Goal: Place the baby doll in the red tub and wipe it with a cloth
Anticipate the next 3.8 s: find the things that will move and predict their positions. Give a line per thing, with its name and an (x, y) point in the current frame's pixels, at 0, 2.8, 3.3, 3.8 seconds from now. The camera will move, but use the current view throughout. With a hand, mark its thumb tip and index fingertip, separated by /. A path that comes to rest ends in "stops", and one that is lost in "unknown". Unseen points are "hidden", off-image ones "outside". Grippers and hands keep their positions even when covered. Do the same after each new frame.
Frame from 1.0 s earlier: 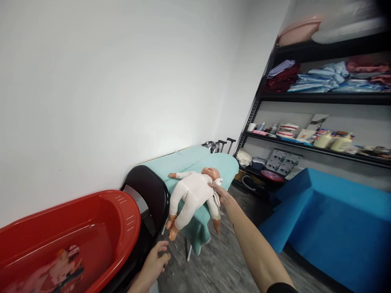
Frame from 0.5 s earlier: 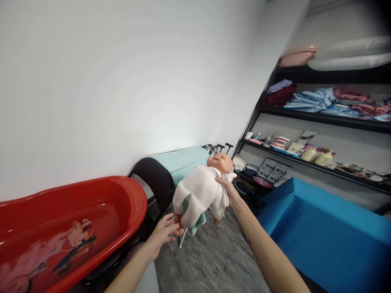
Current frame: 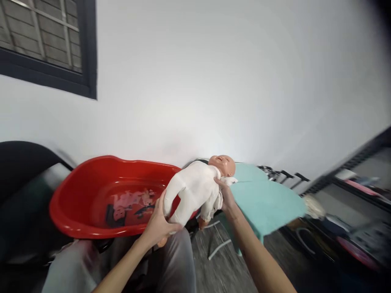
baby doll with white body: (199, 184) hidden hidden (144, 195)
white cloth with orange cartoon print: (222, 189) (188, 236) (188, 236) (176, 250)
right hand: (213, 179)/(206, 177) (186, 233)/(186, 234) (187, 233)/(187, 233) (174, 230)/(173, 229)

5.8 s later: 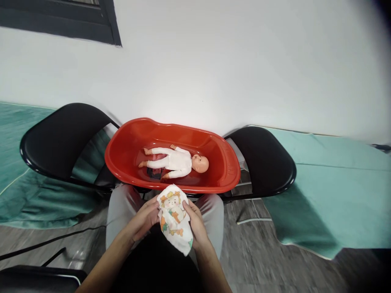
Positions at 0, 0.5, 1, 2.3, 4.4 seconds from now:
white cloth with orange cartoon print: (175, 218) (170, 209) (175, 206) (177, 211) (226, 174)
left hand: (163, 201)/(171, 195) (173, 208)/(177, 206) (168, 210)/(170, 198) (171, 219)/(169, 197) (194, 179)/(196, 178)
right hand: (182, 201)/(177, 200) (167, 221)/(173, 196) (190, 200)/(186, 196) (184, 206)/(190, 195) (228, 171)/(222, 170)

